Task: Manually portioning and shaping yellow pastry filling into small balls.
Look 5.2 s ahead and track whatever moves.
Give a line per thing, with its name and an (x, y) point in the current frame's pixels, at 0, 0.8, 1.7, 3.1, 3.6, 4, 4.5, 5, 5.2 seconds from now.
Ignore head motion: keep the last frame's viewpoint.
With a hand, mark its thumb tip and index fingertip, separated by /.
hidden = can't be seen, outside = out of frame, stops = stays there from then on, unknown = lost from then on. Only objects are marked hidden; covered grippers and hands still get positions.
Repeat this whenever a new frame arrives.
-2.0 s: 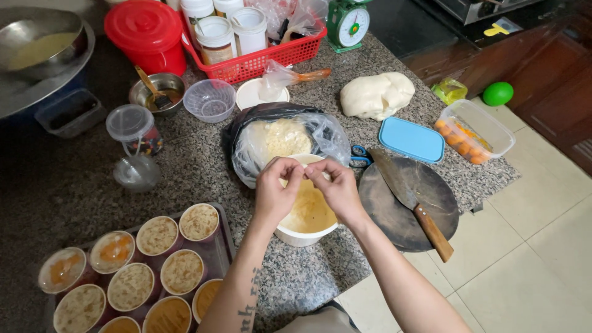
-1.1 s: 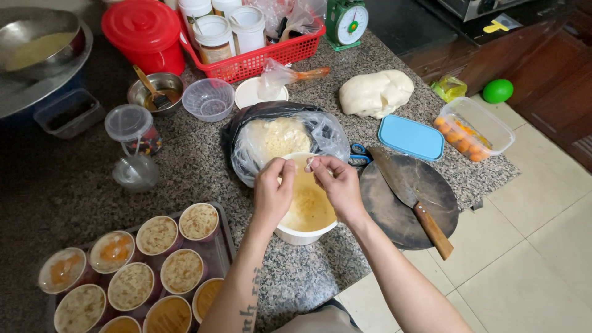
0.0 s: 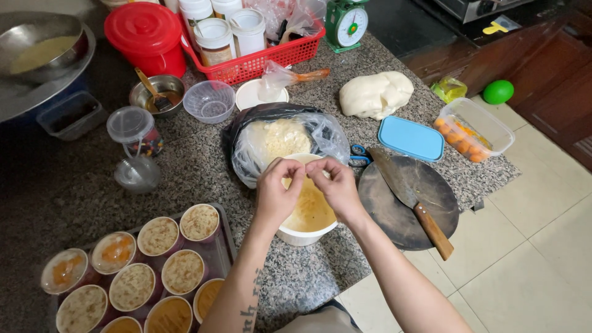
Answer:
small pale lump of pastry filling: (306, 171) (323, 171) (316, 175) (322, 168) (324, 171) (313, 172) stops
left hand: (303, 170)/(302, 171) (289, 167)/(289, 168) (319, 184)/(313, 177) (293, 165)/(295, 167) (291, 164)/(295, 166) (299, 167)/(300, 168) (295, 169)/(297, 165) (302, 169)/(304, 169) (294, 165)/(296, 168)
right hand: (309, 166)/(306, 166) (307, 169)/(310, 162) (321, 160)/(307, 157) (313, 164)/(312, 165) (311, 168)/(309, 167) (304, 172)/(302, 170) (313, 165)/(312, 154) (315, 172)/(310, 159) (321, 168)/(313, 155)

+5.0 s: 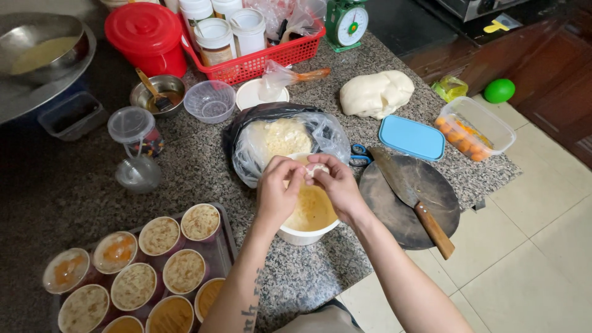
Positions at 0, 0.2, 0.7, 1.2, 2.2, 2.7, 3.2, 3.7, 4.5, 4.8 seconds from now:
left hand: (302, 169)/(304, 169) (294, 165)/(297, 168) (298, 167)/(300, 165) (295, 166)/(297, 157) (293, 168)/(293, 172) (300, 169)/(301, 171) (301, 170)/(301, 171) (287, 162)/(290, 167) (294, 164)/(298, 163) (287, 161)/(290, 161)
right hand: (315, 172)/(310, 159) (321, 168)/(314, 154) (319, 167)/(312, 158) (304, 171)/(303, 171) (312, 169)/(309, 170) (305, 172)/(303, 173) (304, 173)/(302, 171) (308, 181)/(315, 164) (321, 165)/(308, 159) (308, 170)/(305, 174)

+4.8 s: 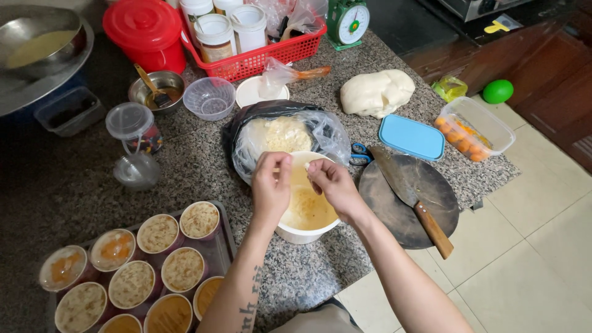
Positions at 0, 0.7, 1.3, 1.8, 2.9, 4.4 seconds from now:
left hand: (287, 159)/(290, 159) (303, 166)/(303, 165) (297, 163)/(301, 165) (292, 162)/(295, 168) (299, 167)/(298, 167) (306, 171)/(308, 168)
right hand: (308, 169)/(305, 172) (307, 168)/(308, 168) (307, 167)/(306, 168) (313, 162)/(310, 165) (309, 167)/(308, 166) (313, 178)/(316, 147)

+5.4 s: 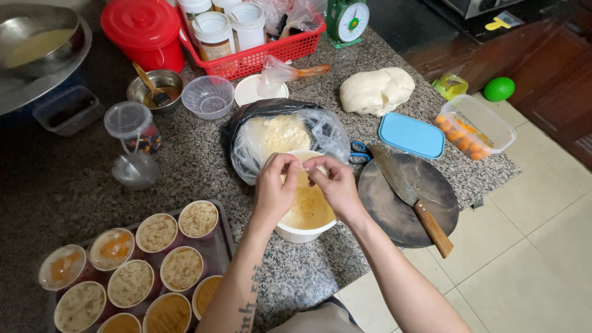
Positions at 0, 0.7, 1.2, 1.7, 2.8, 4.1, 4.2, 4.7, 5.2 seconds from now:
left hand: (296, 164)/(297, 166) (297, 164)/(298, 164) (297, 162)/(298, 164) (301, 167)/(300, 167) (300, 168)/(299, 171) (308, 173)/(308, 173) (301, 168)/(303, 167) (289, 159)/(292, 159) (291, 161)/(293, 163)
right hand: (308, 167)/(306, 161) (312, 166)/(310, 156) (304, 167)/(300, 163) (307, 164)/(306, 163) (305, 165)/(304, 167) (312, 165)/(309, 147) (315, 166)/(307, 151) (311, 164)/(307, 166) (315, 161)/(309, 166)

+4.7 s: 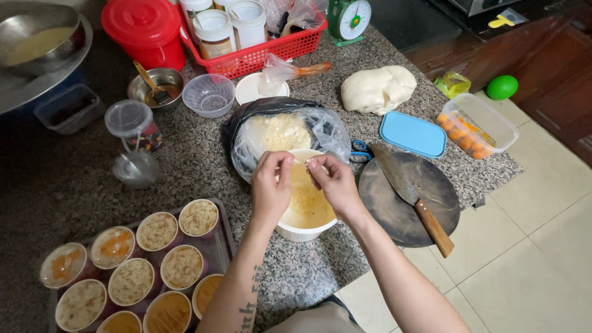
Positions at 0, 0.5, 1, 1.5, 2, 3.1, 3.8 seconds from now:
left hand: (289, 158)/(292, 157) (291, 160)/(293, 162) (299, 164)/(298, 167) (295, 161)/(295, 164) (292, 160)/(293, 163) (295, 165)/(293, 169) (297, 162)/(299, 163)

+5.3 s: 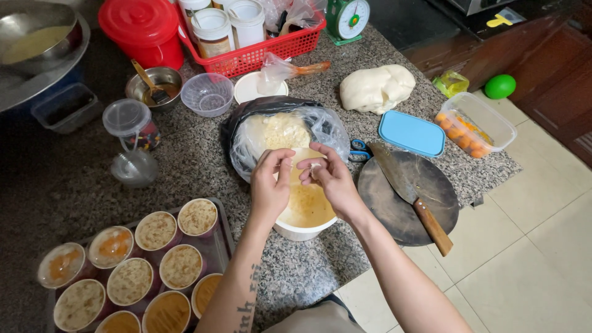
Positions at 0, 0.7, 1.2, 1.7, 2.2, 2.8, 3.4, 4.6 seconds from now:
small pale lump of pastry filling: (314, 170) (313, 164) (315, 165) (317, 164) (320, 167) (315, 168) (304, 164) (312, 162)
left hand: (287, 158)/(293, 155) (305, 169)/(307, 165) (296, 162)/(298, 161) (294, 160)/(295, 161) (294, 160)/(296, 160) (295, 164)/(296, 162) (294, 162)/(298, 161) (298, 164)/(294, 164)
right hand: (316, 168)/(312, 144) (310, 168)/(304, 150) (309, 166)/(308, 152) (312, 164)/(311, 149) (312, 163)/(310, 148) (324, 155)/(311, 148) (311, 161)/(302, 160) (318, 156)/(311, 162)

